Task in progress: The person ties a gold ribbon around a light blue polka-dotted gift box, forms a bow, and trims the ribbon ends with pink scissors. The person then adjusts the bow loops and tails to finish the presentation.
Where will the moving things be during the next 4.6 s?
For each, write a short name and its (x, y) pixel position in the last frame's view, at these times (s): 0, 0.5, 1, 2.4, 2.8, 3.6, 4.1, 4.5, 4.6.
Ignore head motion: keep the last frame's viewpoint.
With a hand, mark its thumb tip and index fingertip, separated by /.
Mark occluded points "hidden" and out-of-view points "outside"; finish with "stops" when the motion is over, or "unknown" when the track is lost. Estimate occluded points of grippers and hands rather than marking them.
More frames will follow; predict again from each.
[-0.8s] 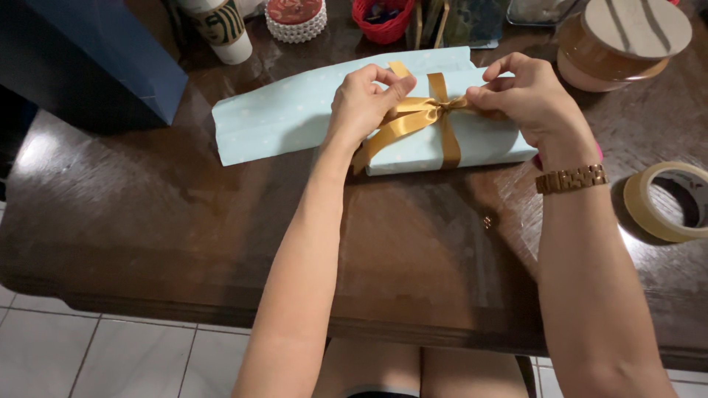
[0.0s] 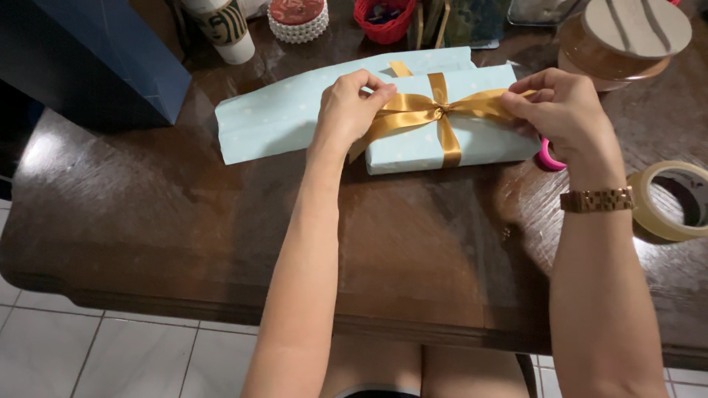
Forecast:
light blue polka-dotted gift box: (448, 122) (448, 122) (448, 122) (480, 24) (476, 23) (412, 14) (451, 71) (477, 63) (481, 61)
gold satin ribbon bow: (439, 111) (440, 111) (439, 107) (476, 31) (473, 30) (415, 12) (450, 71) (474, 68) (478, 67)
left hand: (393, 89)/(382, 93) (386, 91)/(376, 94) (353, 89)/(346, 115) (351, 51)/(370, 33) (344, 47)/(367, 28) (383, 62)/(360, 34) (393, 67)/(389, 47) (418, 65)/(411, 36) (423, 69)/(414, 41)
right hand: (506, 95)/(514, 91) (511, 90)/(521, 83) (538, 95)/(553, 102) (595, 55)/(582, 31) (591, 58)/(579, 39) (478, 120)/(474, 114) (579, 78)/(562, 68) (529, 81)/(528, 68) (532, 80)/(531, 68)

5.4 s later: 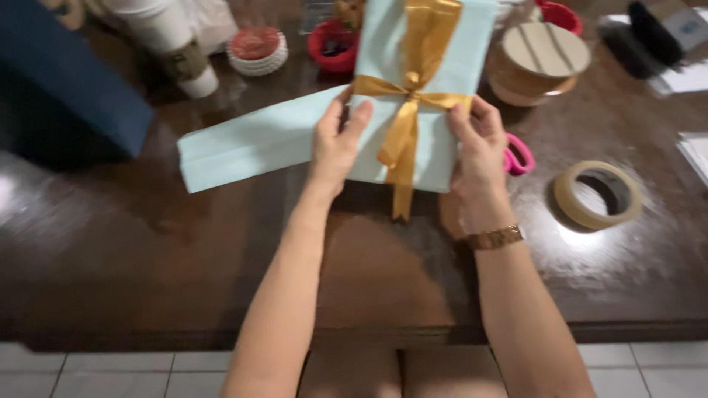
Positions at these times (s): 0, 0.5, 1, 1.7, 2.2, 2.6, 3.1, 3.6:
light blue polka-dotted gift box: (415, 88) (414, 88) (412, 93) (399, 115) (398, 118) (397, 127) (394, 138) (393, 139)
gold satin ribbon bow: (412, 94) (411, 94) (410, 99) (398, 111) (397, 113) (394, 118) (389, 124) (389, 124)
left hand: (369, 105)/(364, 85) (367, 104)/(364, 81) (372, 112)/(362, 96) (368, 126)/(353, 110) (367, 126)/(350, 111) (365, 131)/(346, 122) (362, 136)/(345, 131) (362, 136)/(343, 130)
right hand: (459, 106)/(460, 95) (457, 103)/(460, 92) (454, 106)/(456, 94) (440, 116)/(439, 110) (439, 116)/(438, 112) (435, 123)/(435, 121) (430, 127)/(434, 131) (431, 133)/(438, 130)

